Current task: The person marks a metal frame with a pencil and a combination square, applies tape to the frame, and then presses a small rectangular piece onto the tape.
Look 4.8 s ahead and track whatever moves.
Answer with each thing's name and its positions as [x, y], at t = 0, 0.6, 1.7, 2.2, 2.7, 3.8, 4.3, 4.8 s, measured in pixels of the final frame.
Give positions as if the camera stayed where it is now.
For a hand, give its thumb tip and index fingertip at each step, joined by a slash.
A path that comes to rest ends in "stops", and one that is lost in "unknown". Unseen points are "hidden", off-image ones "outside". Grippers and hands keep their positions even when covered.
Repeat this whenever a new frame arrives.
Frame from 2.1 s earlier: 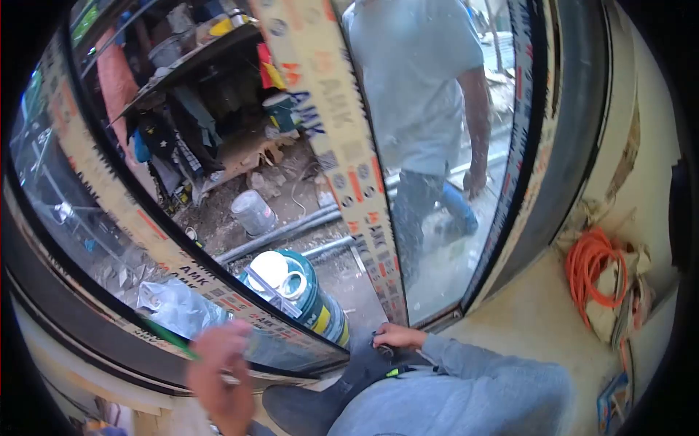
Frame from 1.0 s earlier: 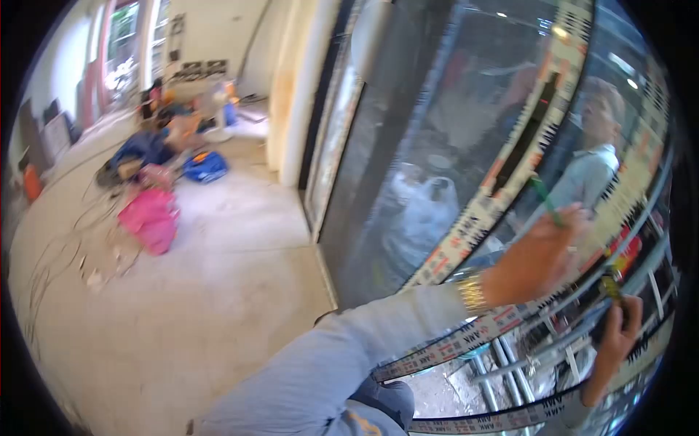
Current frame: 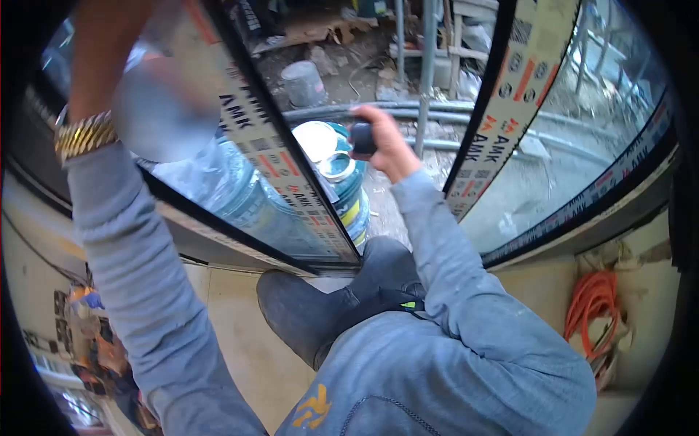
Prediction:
black tape measure: [363, 138] hidden [283, 172] hidden hidden hidden hidden hidden
right hand: [351, 109]/[350, 117] [269, 178]/[267, 170] [298, 171]/[297, 164] [304, 172]/[305, 159] [313, 150]/[315, 139] [281, 115]/[273, 114] outside unknown

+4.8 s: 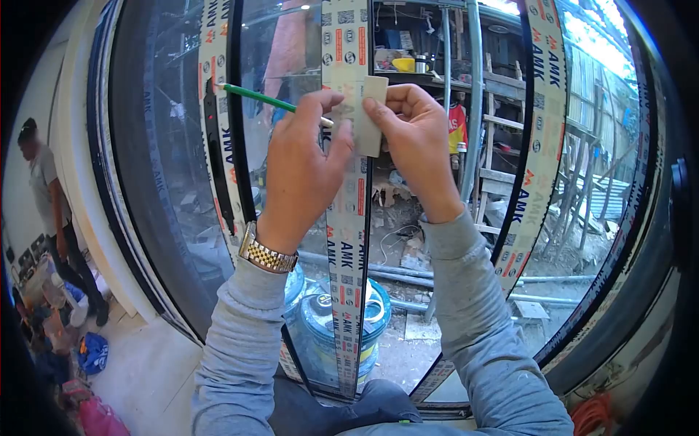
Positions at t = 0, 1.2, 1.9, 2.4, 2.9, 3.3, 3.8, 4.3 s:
green pencil: [271, 101] [290, 141] [278, 141] [281, 107] [315, 114] [317, 126] [298, 144] [312, 242]
small beige rectangular piece: [371, 116] [363, 101] [361, 103] [362, 101] [363, 101] [362, 101] [362, 101] [363, 190]
left hand: [344, 126]/[335, 97] [379, 137]/[349, 98] [356, 132]/[335, 104] [277, 103]/[299, 90] [317, 121]/[322, 103] [317, 130]/[324, 115] [300, 160]/[303, 132] [331, 252]/[328, 234]
right hand: [370, 99]/[373, 97] [367, 93]/[377, 83] [363, 89]/[374, 80] [363, 90]/[372, 82] [363, 90]/[372, 81] [363, 88]/[373, 81] [362, 89]/[372, 81] [363, 187]/[370, 185]

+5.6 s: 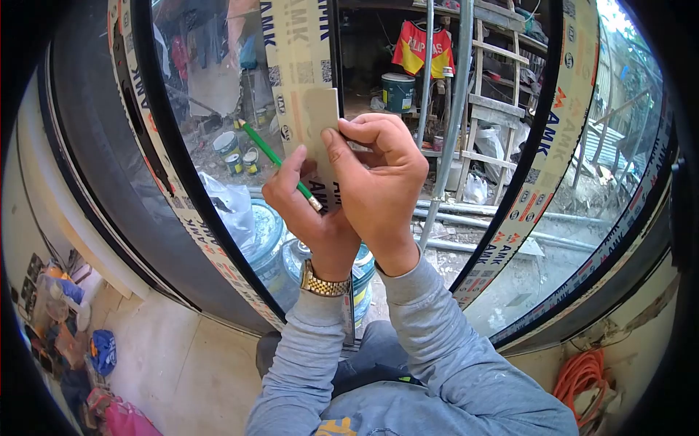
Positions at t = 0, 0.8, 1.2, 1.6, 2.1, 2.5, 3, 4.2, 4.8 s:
green pencil: [277, 162] [257, 211] [280, 196] [284, 190] [276, 186] [354, 251] [588, 180] [593, 89] [592, 85]
small beige rectangular piece: [320, 125] [322, 130] [323, 132] [323, 132] [323, 125] [460, 170] hidden [575, 33] [574, 35]
left hand: [357, 169]/[299, 150] [259, 232]/[258, 199] [274, 217]/[280, 186] [273, 216]/[282, 184] [259, 220]/[266, 188] [377, 244]/[385, 211] [570, 189]/[586, 174] [575, 14]/[561, 6] [566, 9]/[550, 5]
right hand: [331, 136]/[339, 126] [325, 133]/[337, 118] [326, 133]/[337, 104] [325, 133]/[337, 102] [335, 137]/[340, 113] [462, 183]/[486, 149] [580, 202]/[595, 185] [583, 84]/[585, 73] [562, 68]/[590, 63]

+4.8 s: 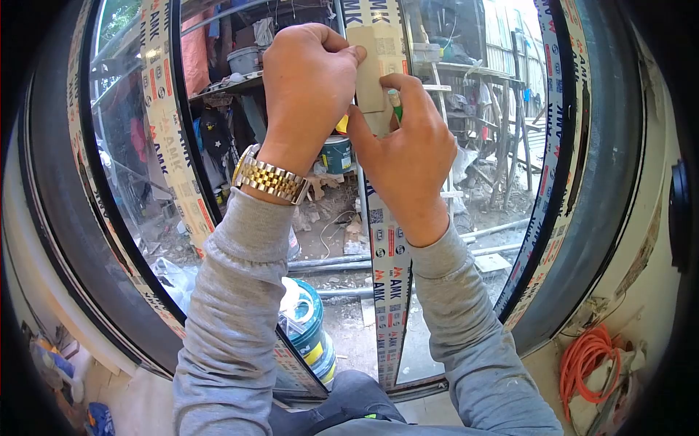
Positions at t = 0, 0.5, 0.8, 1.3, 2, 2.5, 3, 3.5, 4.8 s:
green pencil: [396, 107] [395, 107] [412, 100] [443, 89] [432, 87] [450, 111] [484, 282] [398, 248] [449, 236]
small beige rectangular piece: [367, 70] [367, 70] [368, 70] [365, 69] [366, 70] [368, 70] [382, 203] stops
left hand: [354, 48]/[344, 54] [356, 47]/[344, 52] [356, 47]/[344, 51] [361, 50]/[349, 55] [367, 48]/[353, 55] [367, 48]/[354, 53] [377, 196]/[370, 198] stops
right hand: [357, 112]/[387, 87] [355, 110]/[386, 85] [409, 99]/[414, 101] [440, 86]/[431, 73] [429, 89]/[421, 72] [447, 108]/[437, 89] [502, 271]/[487, 257] [375, 242]/[401, 227] [468, 242]/[450, 227]

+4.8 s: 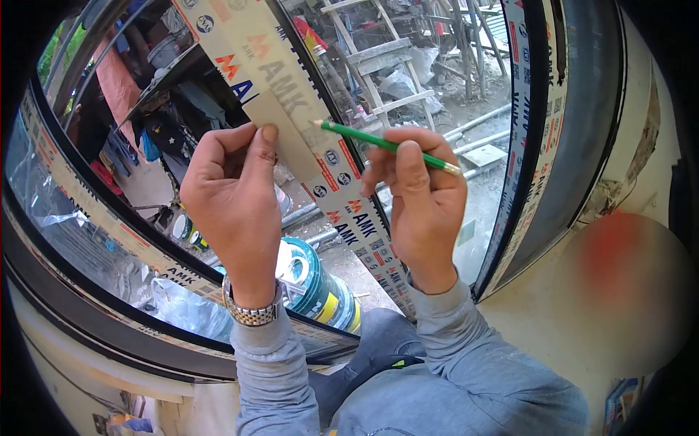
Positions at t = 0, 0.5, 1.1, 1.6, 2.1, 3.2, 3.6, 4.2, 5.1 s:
green pencil: [387, 145] [362, 147] [392, 162] [340, 313] hidden [313, 280] [306, 262] [330, 315] [299, 348]
small beige rectangular piece: [282, 135] [281, 135] [281, 137] [323, 317] hidden hidden hidden hidden hidden
metal combination square: [263, 291] [263, 291] [263, 291] [263, 291] [263, 291] [266, 300] [214, 291] [191, 382] outside
left hand: [267, 128]/[261, 132] [268, 127]/[261, 133] [266, 129]/[260, 133] [314, 317]/[312, 315] [320, 403]/[319, 399] [324, 390]/[323, 388] [333, 376]/[333, 372] [285, 353]/[281, 344] [307, 357]/[309, 347]
right hand: [417, 147]/[386, 132] [381, 149]/[360, 135] [414, 154]/[391, 154] [327, 314]/[327, 318] [292, 261]/[295, 257] [301, 287]/[309, 286] [291, 265]/[298, 267] [314, 318]/[320, 312] [330, 372]/[331, 367]

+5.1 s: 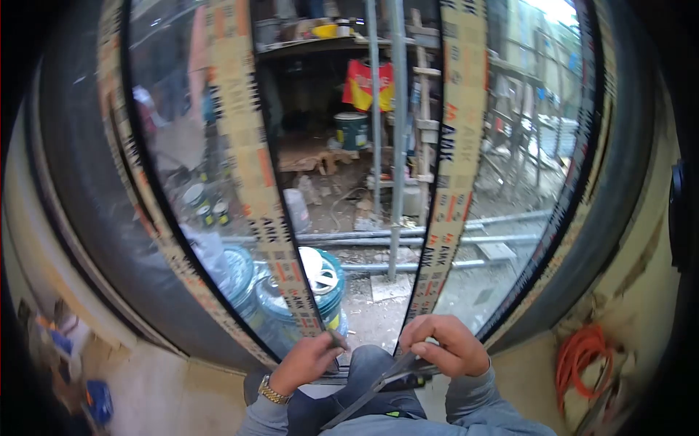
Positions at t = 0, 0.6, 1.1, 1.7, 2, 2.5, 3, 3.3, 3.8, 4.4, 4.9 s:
green pencil: [336, 341] [270, 316] [279, 315] [308, 314] [310, 314] [319, 313] [334, 343] [324, 292] [330, 233] [335, 227] [338, 227]
metal combination square: [384, 381] [421, 294] [398, 301] [401, 298] [409, 295] [422, 287] [443, 256] [446, 235] [444, 197] [430, 194] [416, 195]
sliding glass door with taped frame: [186, 180] [219, 206] [217, 194] [243, 189] [249, 189] [263, 196] [275, 185] stops
sliding glass door with taped frame: [524, 185] [490, 233] [496, 208] [490, 208] [492, 206] [485, 208] [490, 212] stops
left hand: [341, 352]/[346, 344] [263, 283]/[267, 277] [281, 284]/[286, 281] [312, 281]/[317, 279] [317, 282]/[322, 278] [327, 280]/[332, 277] [349, 308]/[339, 300] [338, 253]/[328, 247] [348, 201]/[335, 183] [357, 196]/[341, 181] [356, 197]/[344, 185]
right hand: [415, 346]/[414, 344] [469, 264]/[458, 249] [454, 266]/[440, 265] [440, 271]/[427, 275] [439, 272]/[425, 274] [429, 272]/[416, 274] [461, 256]/[443, 254] [487, 223]/[478, 216] [402, 231]/[440, 211] [407, 223]/[429, 211] [408, 223]/[422, 213]

